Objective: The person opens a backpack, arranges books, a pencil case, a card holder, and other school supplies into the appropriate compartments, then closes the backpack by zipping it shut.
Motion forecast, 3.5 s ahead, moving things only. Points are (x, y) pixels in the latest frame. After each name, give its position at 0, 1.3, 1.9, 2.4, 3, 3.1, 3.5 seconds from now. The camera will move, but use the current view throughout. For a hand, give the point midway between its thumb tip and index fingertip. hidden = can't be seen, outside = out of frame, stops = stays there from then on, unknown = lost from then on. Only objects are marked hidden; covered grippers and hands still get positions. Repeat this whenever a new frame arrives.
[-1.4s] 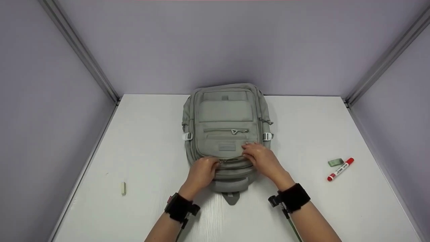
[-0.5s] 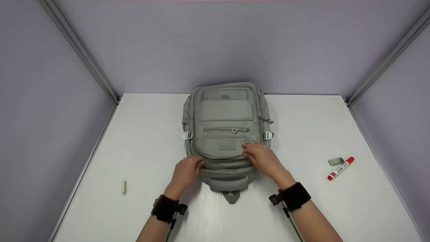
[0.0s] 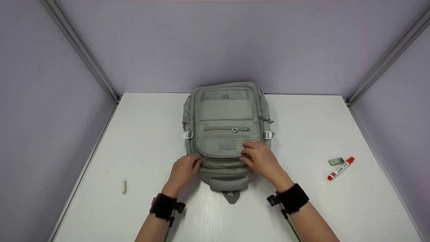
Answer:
left hand: (201, 160) (192, 149) (188, 136) (188, 130) stops
right hand: (239, 157) (224, 158) stops

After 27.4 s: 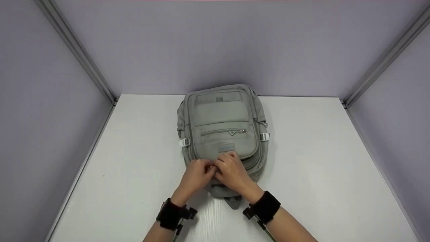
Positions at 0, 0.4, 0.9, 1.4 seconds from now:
left hand: (213, 170) (209, 161) stops
right hand: (213, 167) (216, 166) (234, 165) (254, 159)

